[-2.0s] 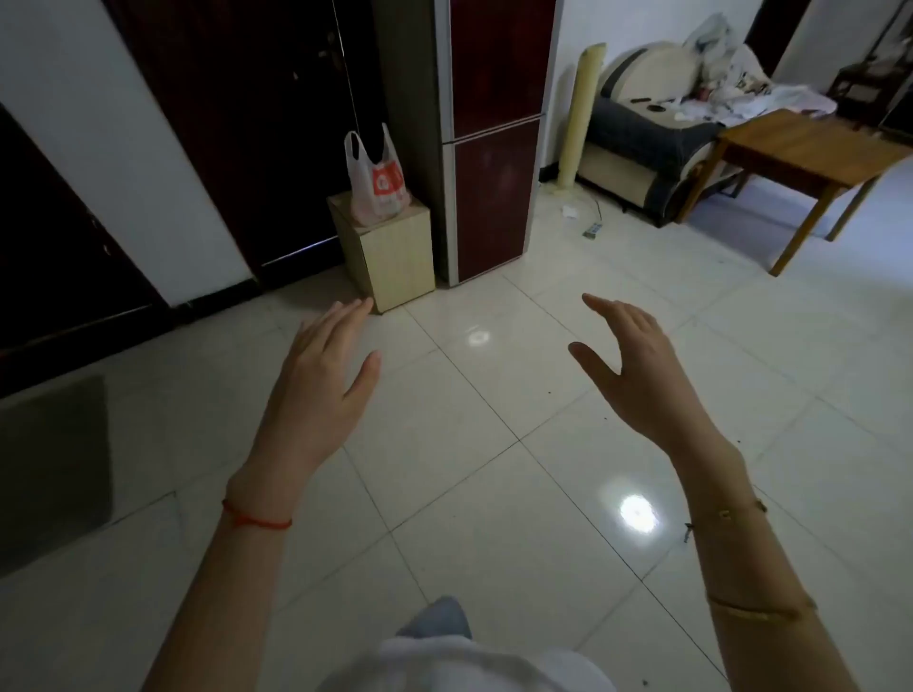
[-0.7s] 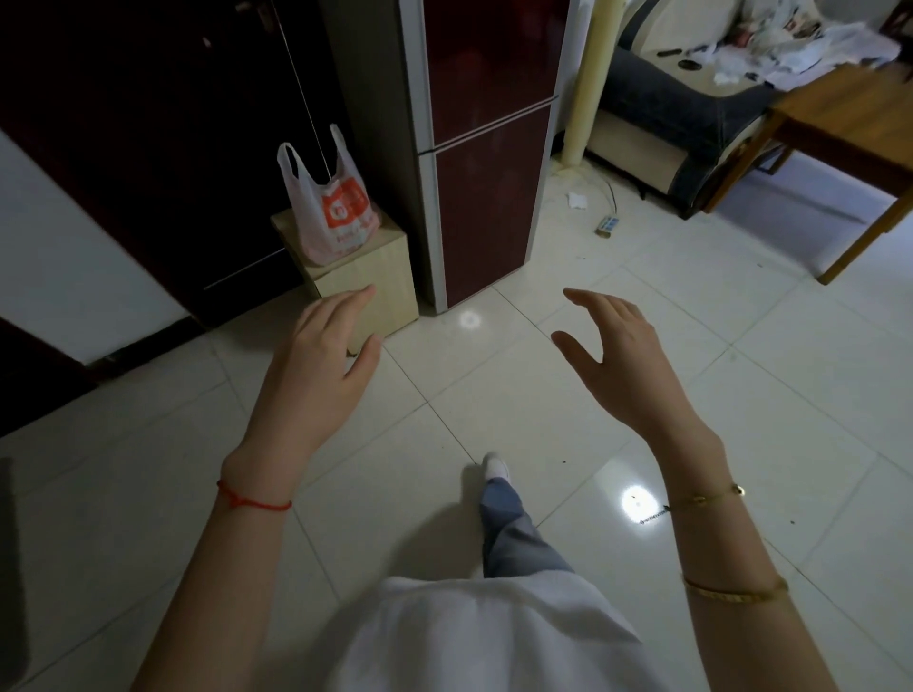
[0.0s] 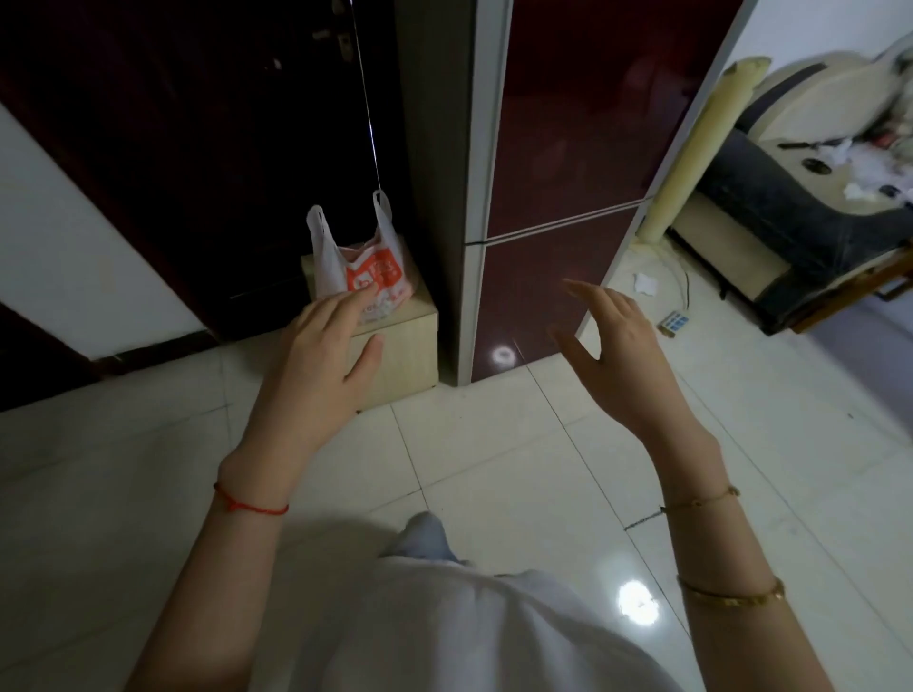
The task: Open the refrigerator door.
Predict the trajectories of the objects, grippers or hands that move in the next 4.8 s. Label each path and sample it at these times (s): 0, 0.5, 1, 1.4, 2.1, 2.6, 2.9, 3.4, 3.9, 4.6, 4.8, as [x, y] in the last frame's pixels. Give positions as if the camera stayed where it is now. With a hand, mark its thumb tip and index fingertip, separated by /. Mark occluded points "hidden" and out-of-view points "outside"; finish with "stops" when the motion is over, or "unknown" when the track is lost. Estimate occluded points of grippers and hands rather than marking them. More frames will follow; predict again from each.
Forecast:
dark red upper refrigerator door: [592, 111] [592, 111] [592, 111] [592, 111] [592, 111] [645, 5] outside [681, 8] [757, 61] [861, 37] [880, 27]
left hand: [379, 337]/[370, 285] [393, 213]/[386, 181] [402, 179]/[398, 148] [434, 142]/[427, 105] [475, 76]/[455, 54] [475, 76]/[465, 63] [488, 91]/[491, 89] [563, 56]/[562, 7] [648, 90]/[669, 38] [844, 134]/[881, 77] [906, 133]/outside
right hand: [553, 329]/[564, 284] [516, 219]/[523, 188] [498, 195]/[508, 166] [504, 149]/[513, 117] outside outside outside [599, 44]/outside [746, 90]/[799, 12] outside outside

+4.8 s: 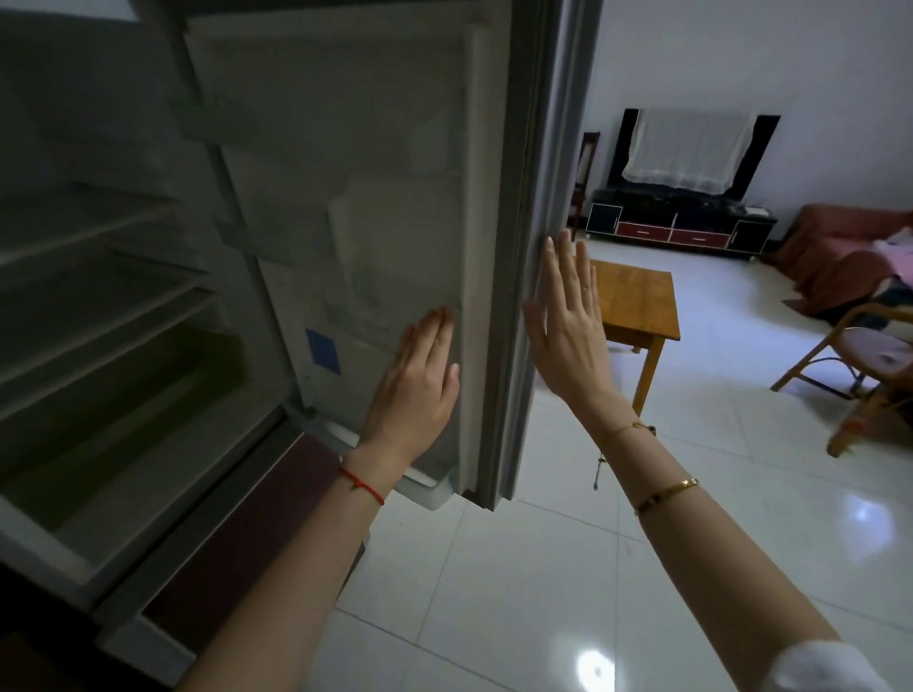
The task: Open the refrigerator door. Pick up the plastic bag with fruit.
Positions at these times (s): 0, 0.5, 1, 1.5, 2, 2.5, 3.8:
dark red upper refrigerator door: [385, 250] [388, 230] [361, 221] [339, 222] [322, 234] [360, 372] [360, 372]
left hand: [455, 359]/[445, 308] [509, 311]/[502, 266] [520, 271]/[514, 241] [523, 248]/[516, 221] [521, 242]/[507, 215] [500, 298]/[473, 273] outside
right hand: [532, 295]/[556, 246] [548, 247]/[577, 207] [549, 208]/[566, 179] [536, 192]/[545, 166] [541, 191]/[544, 167] [535, 245]/[523, 216] [341, 559]/[287, 532]

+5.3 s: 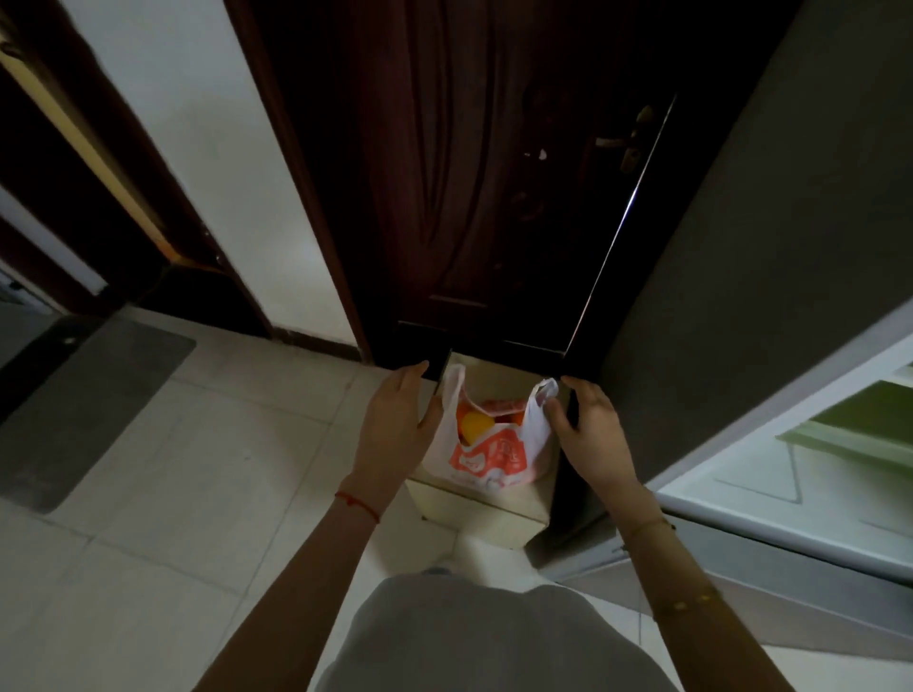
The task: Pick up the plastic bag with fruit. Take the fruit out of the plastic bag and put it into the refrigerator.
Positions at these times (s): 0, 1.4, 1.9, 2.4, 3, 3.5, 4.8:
white plastic bag with red print: [491, 442] [481, 457] [484, 486] [521, 556] [676, 672] outside [882, 554]
yellow apple: [476, 425] [473, 429] [473, 476] [506, 588] outside outside outside
orange: hidden [514, 433] [520, 473] [568, 584] outside outside outside
orange: hidden [448, 432] [444, 456] [473, 521] [640, 637] [898, 598] [837, 492]
left hand: [436, 397]/[423, 366] [429, 389]/[440, 362] [419, 428]/[436, 384] [460, 497]/[488, 451] [757, 628]/[830, 583] outside outside
right hand: [551, 402]/[560, 381] [551, 406]/[547, 398] [583, 447]/[567, 437] [672, 553]/[648, 528] outside outside outside

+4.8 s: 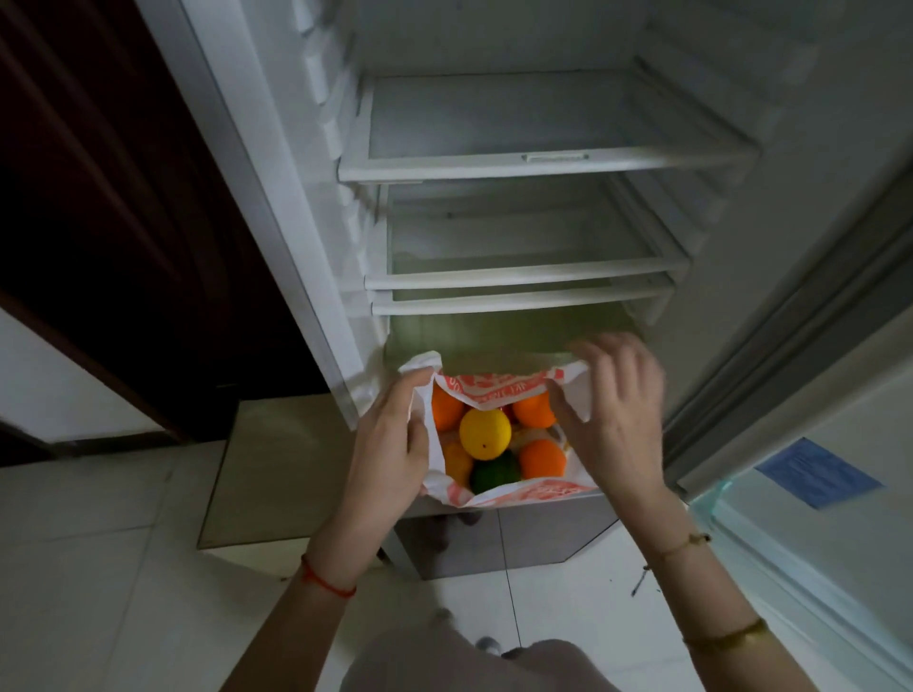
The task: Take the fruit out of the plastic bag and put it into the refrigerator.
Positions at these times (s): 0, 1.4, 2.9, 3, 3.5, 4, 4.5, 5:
white plastic bag with red print: [499, 439] [531, 434] [520, 417] [521, 418] [526, 423] [532, 421] [540, 422] [542, 416]
yellow apple: [485, 432] [487, 432] [408, 95] stops
orange: [535, 410] [535, 410] [535, 410] [535, 410] [535, 410] [529, 395] [519, 344] [556, 81]
left hand: [419, 408]/[436, 369] [401, 362]/[421, 369] [393, 326]/[398, 324] [393, 327]/[398, 326] [400, 335]/[411, 335] [417, 334]/[431, 335] [417, 325]/[432, 322] [415, 320]/[430, 318]
right hand: [557, 374]/[579, 350] [474, 424]/[495, 407] [396, 132]/[431, 67] [401, 128]/[442, 60] [521, 402]/[507, 392] [516, 402]/[534, 389] [514, 354]/[514, 323] [538, 97]/[580, 44]

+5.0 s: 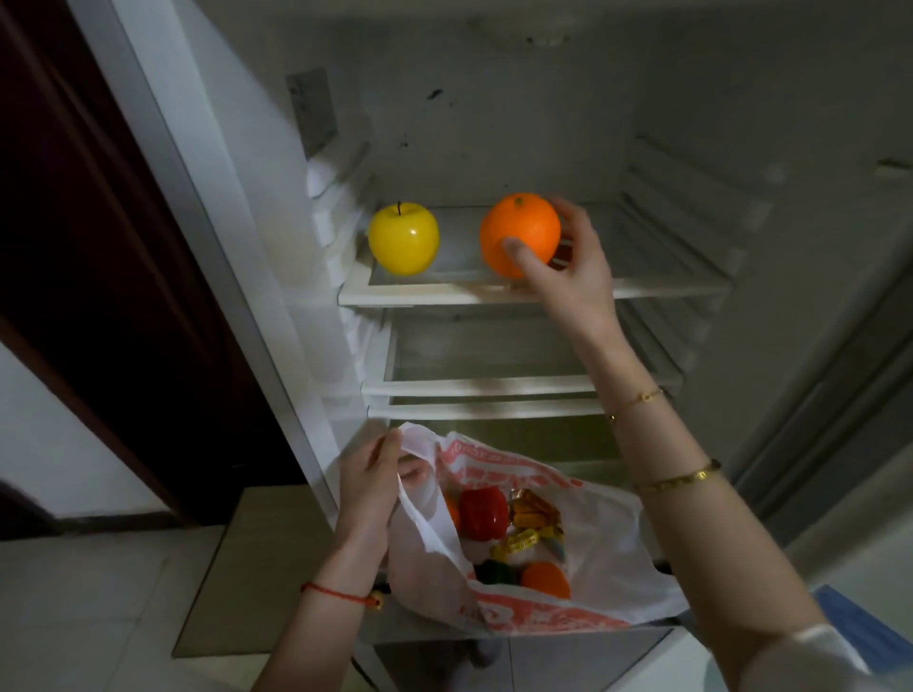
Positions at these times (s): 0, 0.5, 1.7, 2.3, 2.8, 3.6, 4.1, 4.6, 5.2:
white plastic bag with red print: [521, 542] [519, 536] [531, 558] [518, 556] [536, 547] [523, 539] [524, 541] [520, 541] [509, 555]
orange: [519, 235] [489, 236] stops
orange: [545, 582] [545, 582] [538, 589] [526, 454] [584, 231] [565, 233] stops
orange: [452, 512] [452, 512] [452, 512] [452, 512] [452, 512] [452, 512] [437, 519] [427, 521] [484, 486]
left hand: [397, 432]/[412, 432] [397, 428]/[412, 425] [411, 467]/[424, 469] [413, 440]/[427, 439] [422, 424]/[437, 432] [385, 430]/[404, 429] [378, 456]/[399, 462] [371, 468]/[387, 468] [389, 449]/[404, 463]
right hand: [507, 244]/[546, 201] [471, 233]/[512, 210] [519, 593]/[521, 529] [538, 474]/[529, 430] [566, 249]/[615, 211] [524, 372]/[526, 398] [432, 518]/[441, 489] [411, 528]/[421, 512] [488, 503]/[489, 459]

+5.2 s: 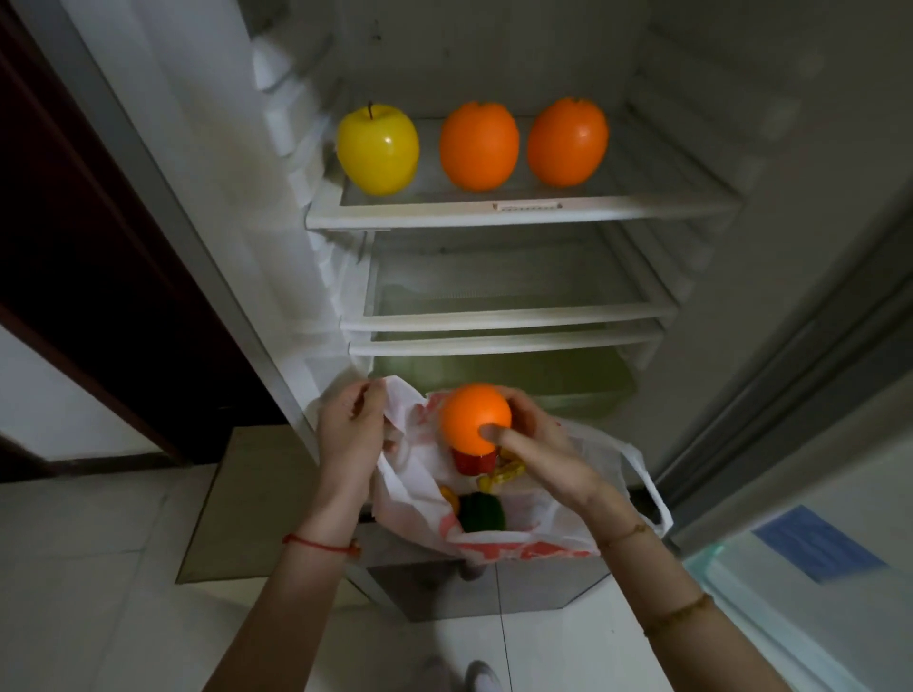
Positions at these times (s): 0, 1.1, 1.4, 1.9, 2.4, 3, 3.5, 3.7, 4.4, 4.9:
white plastic bag with red print: [499, 485] [527, 480] [527, 476] [517, 476] [508, 479] [494, 484] [516, 489] [521, 491] [519, 479] [506, 484]
orange: [475, 419] [670, 128] [655, 123] stops
small orange tangerine: hidden hidden hidden hidden [406, 484] [452, 422] [640, 239] [673, 182] [654, 151] [655, 154]
left hand: [375, 384]/[391, 399] [407, 348]/[425, 351] [400, 353]/[422, 366] [363, 390]/[384, 396] [358, 414]/[377, 414] [373, 385]/[389, 395] [417, 361]/[433, 374] [419, 358]/[437, 363] [401, 354]/[418, 366] [382, 373]/[402, 384]
right hand: [479, 436]/[480, 393] [625, 169]/[702, 109] [656, 170]/[730, 132] [447, 460]/[435, 445] [407, 483]/[403, 478] [452, 445]/[450, 394] [620, 252]/[673, 216] [649, 187]/[704, 158] [642, 149]/[695, 132] [485, 418]/[492, 440]

